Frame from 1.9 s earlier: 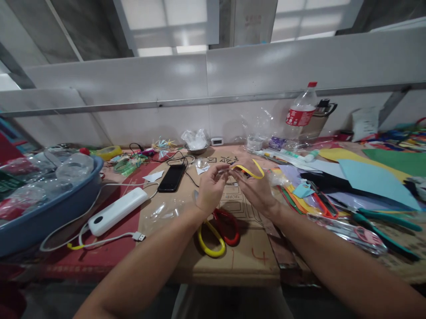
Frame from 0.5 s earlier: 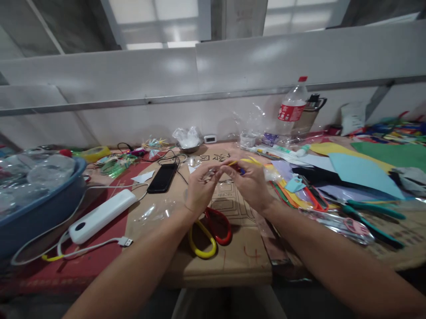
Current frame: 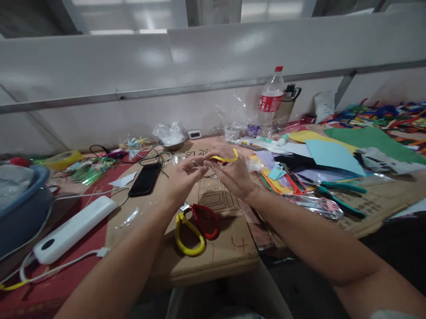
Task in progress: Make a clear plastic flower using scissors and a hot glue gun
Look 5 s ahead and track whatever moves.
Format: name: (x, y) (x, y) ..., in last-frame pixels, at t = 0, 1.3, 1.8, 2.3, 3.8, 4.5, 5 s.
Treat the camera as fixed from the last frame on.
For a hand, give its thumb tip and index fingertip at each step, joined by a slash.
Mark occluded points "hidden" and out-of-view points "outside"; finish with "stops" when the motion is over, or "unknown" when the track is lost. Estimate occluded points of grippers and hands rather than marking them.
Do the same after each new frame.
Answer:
blue hot glue gun: (222, 161) (222, 161) (222, 161) hidden (208, 137) (200, 146) (201, 146)
long thin yellow strip: (226, 159) (173, 149) (189, 150) (196, 151) (180, 149) stops
small clear plastic petal: (198, 165) (179, 163) (185, 160) (191, 161) (177, 158) stops
left hand: (210, 167)/(208, 160) (172, 149)/(171, 151) (192, 156)/(189, 154) (198, 159)/(195, 156) (183, 153)/(181, 154) stops
right hand: (205, 159)/(202, 160) (222, 148)/(220, 149) (226, 157)/(229, 155) unknown

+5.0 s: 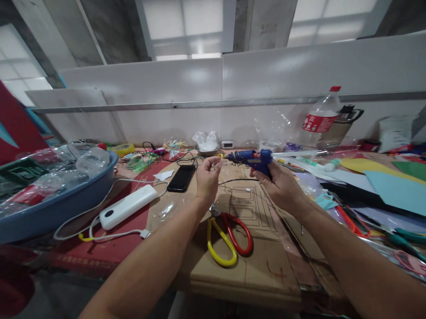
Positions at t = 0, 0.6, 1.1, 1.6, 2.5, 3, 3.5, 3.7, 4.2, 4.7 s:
blue hot glue gun: (254, 158) (254, 159) (254, 158) (254, 157) (257, 157) (261, 155) (266, 172) (267, 178) stops
long thin yellow strip: (221, 155) (221, 156) (221, 155) (221, 156) (222, 156) (223, 156) (235, 161) (236, 162) (239, 163) (241, 164)
small clear plastic petal: (216, 163) (217, 164) (217, 163) (217, 164) (218, 164) (218, 164) (228, 168) (229, 168) (233, 168) (234, 169)
left hand: (224, 161)/(220, 160) (224, 162)/(221, 160) (224, 161)/(221, 160) (225, 162)/(222, 160) (225, 162)/(223, 158) (225, 162)/(223, 157) (238, 167)/(233, 161) (240, 169)/(235, 162) (242, 170)/(233, 159) (245, 171)/(234, 160)

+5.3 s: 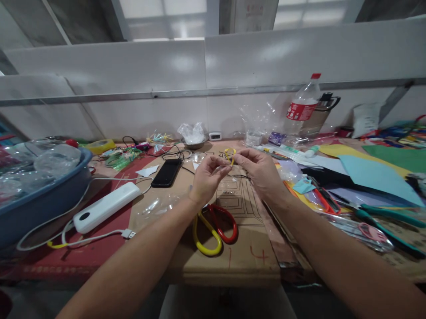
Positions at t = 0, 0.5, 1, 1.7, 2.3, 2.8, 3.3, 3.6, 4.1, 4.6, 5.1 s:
scissors with red and yellow handles: (212, 223) (212, 223) (212, 223) (212, 223) (212, 223) (212, 223) (212, 223) (212, 223) (212, 223) (211, 213) (224, 190)
long thin yellow strip: (233, 155) (234, 152) (232, 153) (239, 147) (250, 156) (258, 158) (262, 178) (263, 197) (246, 186) (224, 187) (192, 157)
small clear plastic petal: (226, 159) (226, 161) (224, 162) (223, 162) (218, 166) (215, 170) (216, 170) (218, 170) (201, 162) (197, 157) (182, 147)
left hand: (235, 167)/(222, 165) (233, 166)/(221, 166) (231, 164)/(221, 166) (226, 162)/(222, 156) (226, 164)/(227, 161) (226, 165)/(224, 159) (224, 167)/(226, 162) (227, 168)/(229, 164) (209, 160)/(207, 157) (201, 151)/(200, 149) (186, 143)/(183, 140)
right hand: (233, 155)/(233, 160) (233, 157)/(233, 162) (231, 161)/(230, 164) (235, 163)/(231, 159) (231, 165)/(229, 164) (228, 165)/(226, 162) (230, 167)/(228, 159) (232, 171)/(225, 174) (217, 196)/(221, 200) (220, 222)/(212, 210) (222, 196)/(213, 188)

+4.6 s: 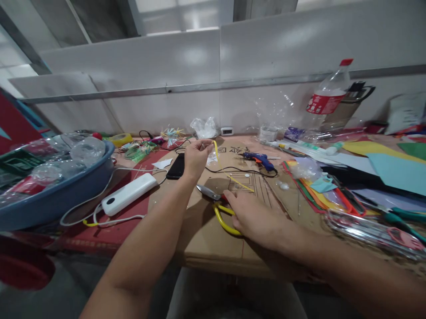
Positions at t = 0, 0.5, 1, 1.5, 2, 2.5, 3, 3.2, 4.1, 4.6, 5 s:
scissors with red and yellow handles: (223, 206) (237, 184) (239, 169) (238, 174) (246, 168) (249, 168) (249, 168) (249, 168) (249, 167) (246, 187) (237, 199)
long thin yellow strip: (236, 182) (206, 151) (224, 145) (217, 151) (222, 144) (225, 148) (225, 148) (223, 149) (222, 161) (221, 167) (221, 167)
small clear plastic petal: (210, 151) (196, 140) (213, 150) (208, 153) (212, 151) (214, 153) (215, 153) (215, 153) (212, 155) (204, 145) (216, 156)
left hand: (214, 145)/(213, 143) (200, 137)/(197, 134) (218, 150)/(214, 148) (216, 146)/(209, 146) (219, 147)/(212, 146) (221, 151)/(219, 148) (222, 152)/(219, 151) (221, 152)/(219, 151) (221, 152)/(217, 152) (204, 140)/(203, 138) (225, 151)/(231, 152)
right hand: (232, 215)/(224, 203) (235, 190)/(226, 182) (239, 176)/(234, 162) (238, 179)/(233, 172) (247, 171)/(241, 162) (249, 170)/(241, 162) (250, 169)/(241, 161) (250, 169)/(241, 160) (249, 169)/(241, 162) (248, 190)/(240, 189) (246, 201)/(234, 197)

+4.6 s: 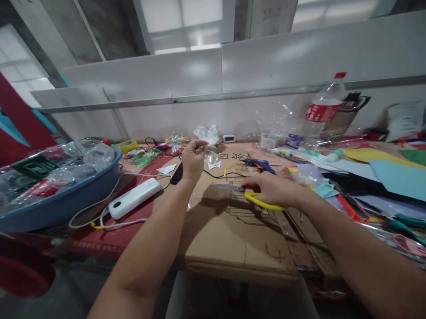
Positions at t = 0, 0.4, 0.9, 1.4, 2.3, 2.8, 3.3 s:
scissors with red and yellow handles: (248, 192) (240, 204) (244, 204) stops
small clear plastic petal: (208, 152) (219, 161) (240, 172) (240, 161) (218, 152) (211, 149) (211, 149)
left hand: (208, 147)/(207, 144) (227, 157)/(234, 158) (244, 171)/(249, 163) (232, 157)/(236, 154) (215, 145)/(213, 145) (207, 142)/(205, 141) (211, 143)/(206, 144)
right hand: (250, 195)/(242, 194) (248, 206)/(237, 202) (250, 166)/(249, 167) (253, 164)/(253, 163) (249, 164)/(248, 165) (223, 167)/(222, 166) unknown

